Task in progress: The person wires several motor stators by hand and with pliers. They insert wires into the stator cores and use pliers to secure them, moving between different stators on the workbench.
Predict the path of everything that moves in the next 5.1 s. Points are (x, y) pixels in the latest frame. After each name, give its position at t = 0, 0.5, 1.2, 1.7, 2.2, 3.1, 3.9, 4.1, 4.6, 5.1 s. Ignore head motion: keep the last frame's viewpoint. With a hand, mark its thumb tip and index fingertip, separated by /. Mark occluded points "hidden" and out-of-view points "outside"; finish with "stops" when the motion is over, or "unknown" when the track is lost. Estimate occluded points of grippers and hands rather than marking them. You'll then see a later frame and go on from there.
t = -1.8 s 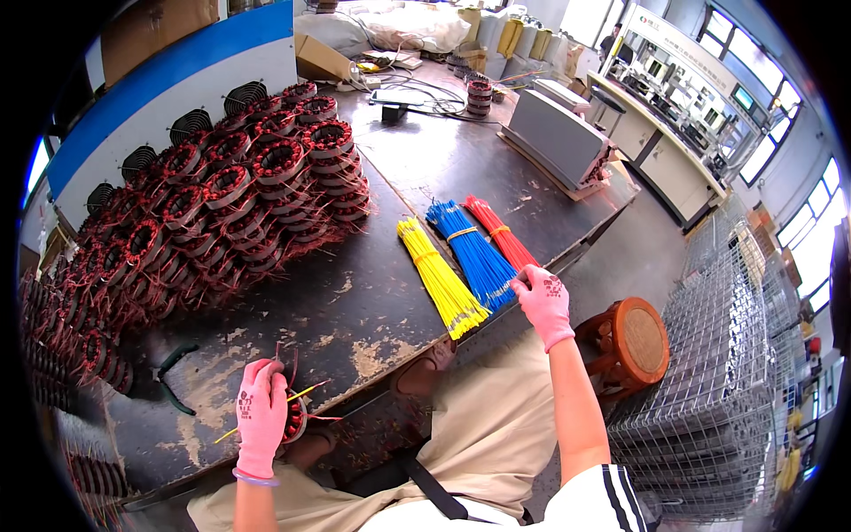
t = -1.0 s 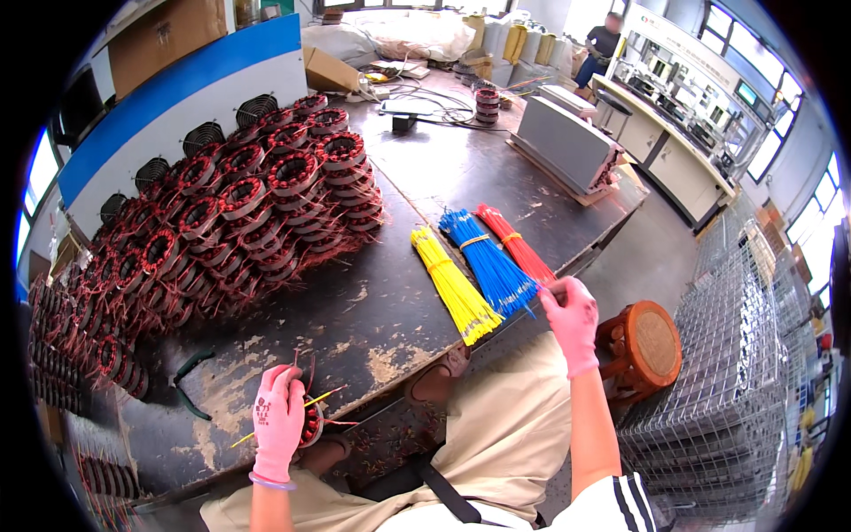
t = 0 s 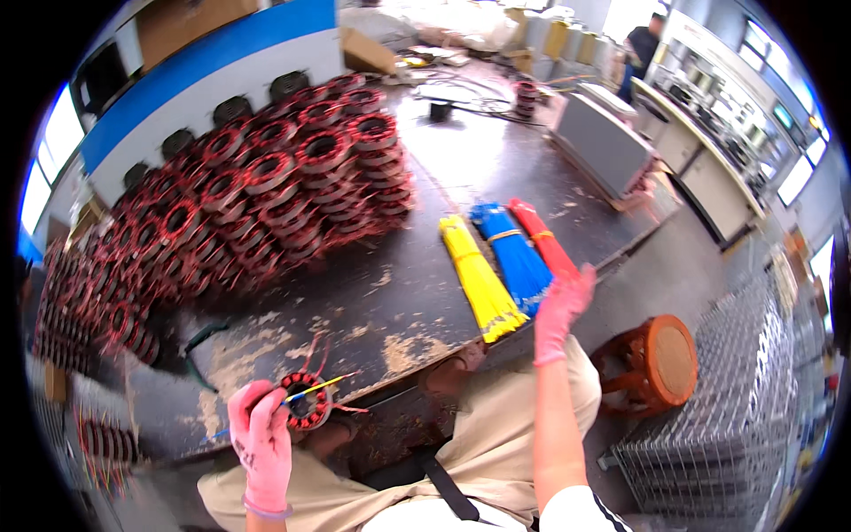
red-wound motor stator: (303, 402) (313, 404) (322, 407) (321, 401) (302, 392) stops
blue lead wire: (266, 411) (290, 388) (292, 391) (292, 396) (304, 393) stops
left hand: (279, 407)/(278, 392) (310, 367)/(308, 354) (335, 380)/(334, 369) (346, 382)/(342, 371) (352, 384)/(347, 374) (355, 389)/(350, 378) stops
right hand: (564, 275)/(590, 266) (333, 372)/(337, 367) (358, 371)/(351, 361) (356, 365)/(352, 358) (371, 382)/(353, 354) (362, 374)/(368, 366) (367, 381)/(366, 369) (365, 375)/(371, 371) (371, 377)/(373, 382) (369, 375)/(381, 384)

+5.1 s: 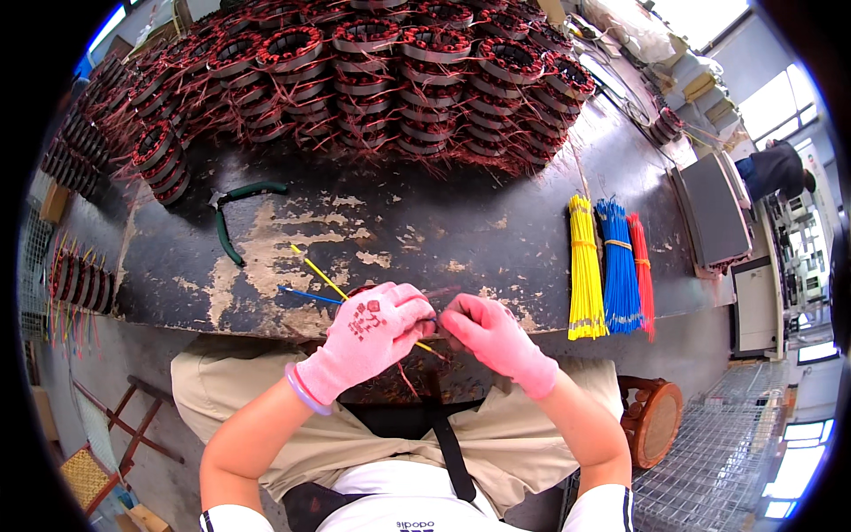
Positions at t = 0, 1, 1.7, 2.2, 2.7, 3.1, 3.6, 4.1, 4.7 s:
red-wound motor stator: (367, 306) (360, 301) (361, 303) (358, 301) (373, 325) (363, 321) (361, 319) (387, 362) (374, 330)
blue lead wire: (354, 306) (350, 303) (353, 304) (347, 300) (340, 308) (335, 309) (345, 304) stops
red lead wire: hidden hidden hidden hidden hidden (643, 289) (659, 313) (340, 326) (336, 308)
left hand: (422, 329)/(424, 316) (411, 322)/(417, 311) (414, 327)/(418, 315) (417, 322)/(415, 309) (391, 296)/(403, 274) (372, 295)/(386, 271) (368, 294)/(379, 268) (401, 322)/(423, 317) (388, 286)/(391, 267)
right hand: (443, 317)/(448, 330) (435, 317)/(428, 328) (439, 328)/(440, 334) (440, 324)/(426, 307) (433, 319)/(416, 297) (656, 330)/(646, 351) (667, 357)/(654, 368) (487, 335)/(483, 319) (403, 293)/(402, 286)

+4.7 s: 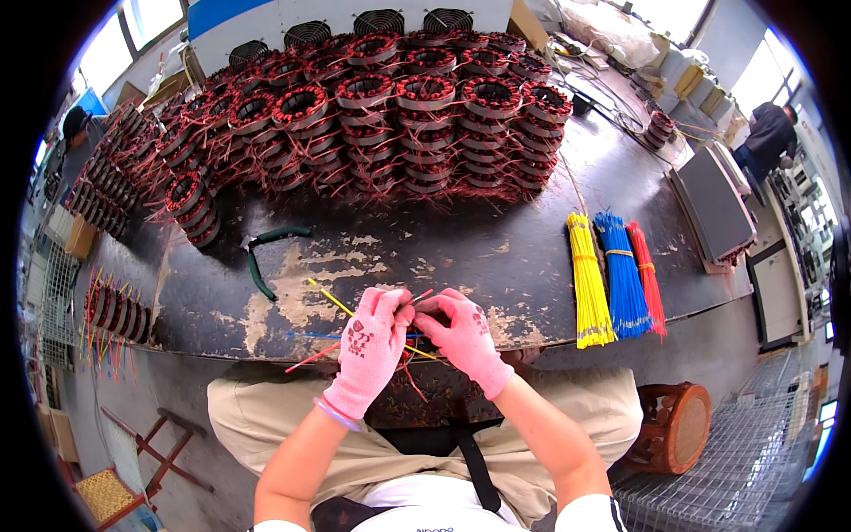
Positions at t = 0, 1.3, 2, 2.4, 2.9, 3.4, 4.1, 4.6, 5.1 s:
left hand: (404, 312)/(405, 295) (437, 341)/(435, 330) (434, 341)/(433, 330) (433, 343)/(434, 332) (431, 342)/(435, 334) stops
right hand: (418, 318)/(417, 313) (451, 323)/(450, 311) (456, 344)/(451, 322) (451, 330)/(458, 322) (457, 343)/(452, 343) (454, 334)/(460, 326) (453, 339)/(459, 331) (471, 355)/(486, 344) (455, 349)/(456, 339)

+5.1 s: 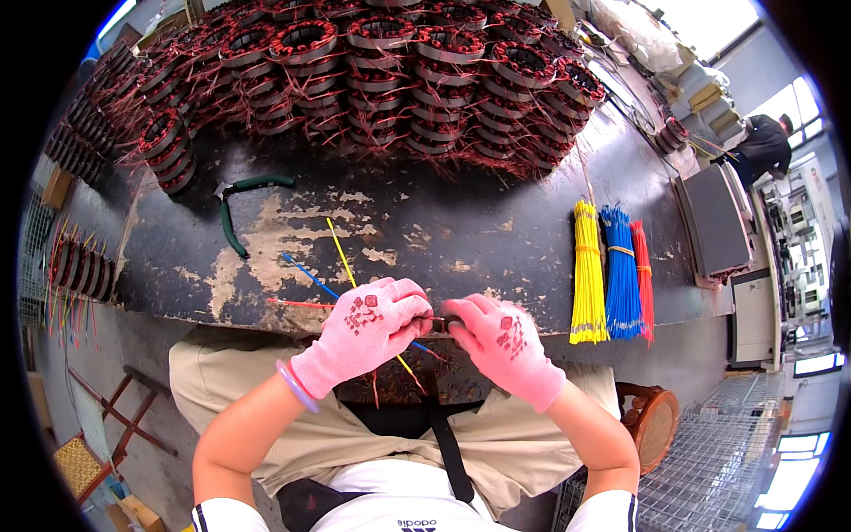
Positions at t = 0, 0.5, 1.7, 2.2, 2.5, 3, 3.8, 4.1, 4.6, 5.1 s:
red-wound motor stator: hidden hidden (391, 324) (396, 318) (400, 313) (405, 306) (353, 276) (353, 275) (354, 276) (348, 269)
blue lead wire: (351, 306) (351, 306) (355, 303) (332, 284) hidden hidden (350, 268) (347, 265) (351, 266) (340, 261)
red lead wire: (354, 310) (349, 308) (344, 314) hidden hidden hidden (339, 263) (339, 265) (341, 265) (330, 269)
yellow lead wire: (366, 307) (366, 307) (370, 298) hidden hidden hidden (352, 269) (349, 265) (350, 266) (342, 258)
green-handled cutting pliers: (238, 202) (238, 202) (238, 202) (252, 195) (281, 178) (438, 249) (451, 325) (445, 317) (449, 319) (468, 307)
left hand: (415, 325)/(421, 317) (416, 324)/(420, 316) (404, 357)/(401, 282) (431, 344)/(425, 277) (452, 342)/(435, 266) (408, 343)/(404, 281) (352, 321)/(369, 242) (352, 321)/(370, 242) (352, 322)/(370, 242) (354, 313)/(349, 226)
right hand: (444, 329)/(445, 318) (446, 323)/(452, 313) (360, 267)/(372, 224) (250, 236)/(286, 177) (279, 172)/(296, 186) (445, 274)/(418, 255) (446, 326)/(425, 345) (440, 320)/(421, 337) (444, 321)/(426, 337) (458, 313)/(435, 327)

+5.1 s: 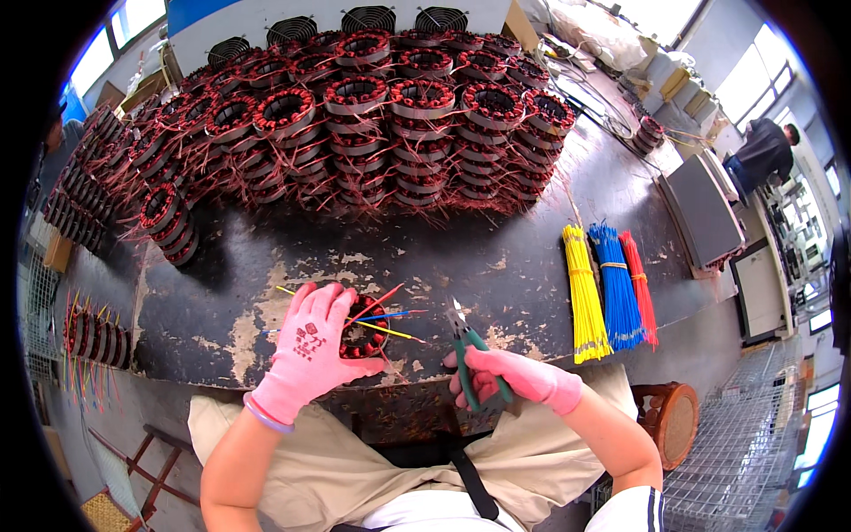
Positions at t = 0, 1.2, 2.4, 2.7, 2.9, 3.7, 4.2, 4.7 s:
red-wound motor stator: (356, 327) (348, 326) (341, 322) (341, 322) (341, 322) (237, 343) (237, 337) (183, 365)
blue lead wire: (348, 322) (350, 315) (339, 310) (338, 310) (339, 310) (235, 328) (230, 325) (190, 356)
red lead wire: (340, 330) (332, 337) (334, 342) (334, 342) (335, 342) (222, 338) (220, 334) (176, 370)
yellow lead wire: (350, 319) (333, 320) (323, 327) (322, 327) (323, 327) (221, 339) (221, 335) (174, 362)
green-handled cutting pliers: (472, 348) (443, 353) (433, 352) (432, 349) (448, 347) (294, 251) stops
left hand: (368, 366)/(352, 288) (360, 364)/(342, 285) (366, 352)/(324, 288) (366, 352)/(323, 287) (365, 352)/(324, 287) (252, 372)/(228, 305) (251, 369)/(224, 301) (210, 388)/(177, 323)
right hand: (464, 355)/(444, 369) (442, 353)/(426, 376) (434, 343)/(418, 373) (429, 345)/(418, 368) (443, 343)/(430, 364) (338, 355)/(325, 307) (442, 313)/(422, 279) (456, 294)/(448, 255)

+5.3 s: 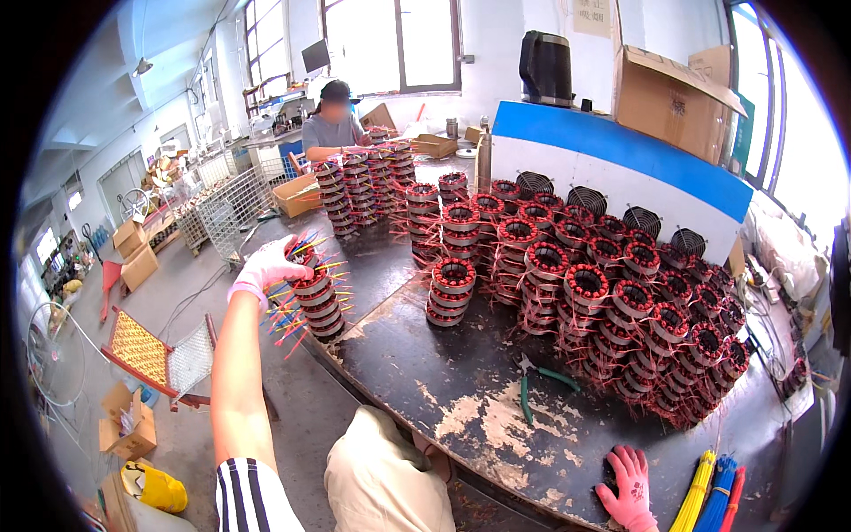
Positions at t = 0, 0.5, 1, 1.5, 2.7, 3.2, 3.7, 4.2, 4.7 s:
red-wound motor stator: (300, 255) (300, 261) (304, 261) (312, 273) stops
red-wound motor stator: (453, 277) (453, 277) (453, 277) (453, 277) (564, 472) (560, 477) (551, 478) (568, 488) (547, 489)
yellow lead wire: hidden hidden hidden hidden hidden (682, 510) outside (542, 469) (533, 465)
left hand: (308, 277)/(297, 242) (311, 280)/(298, 242) (311, 281)/(305, 251) (426, 279)/(419, 255) (533, 495)/(554, 477) (525, 496)/(547, 483) (517, 502)/(539, 488) (562, 486)/(578, 479) (552, 484)/(569, 477)
right hand: (595, 493)/(611, 459) (597, 490)/(609, 458) (594, 493)/(609, 461) (597, 493)/(612, 461) outside outside outside (581, 512)/(588, 504) (571, 505)/(575, 497)

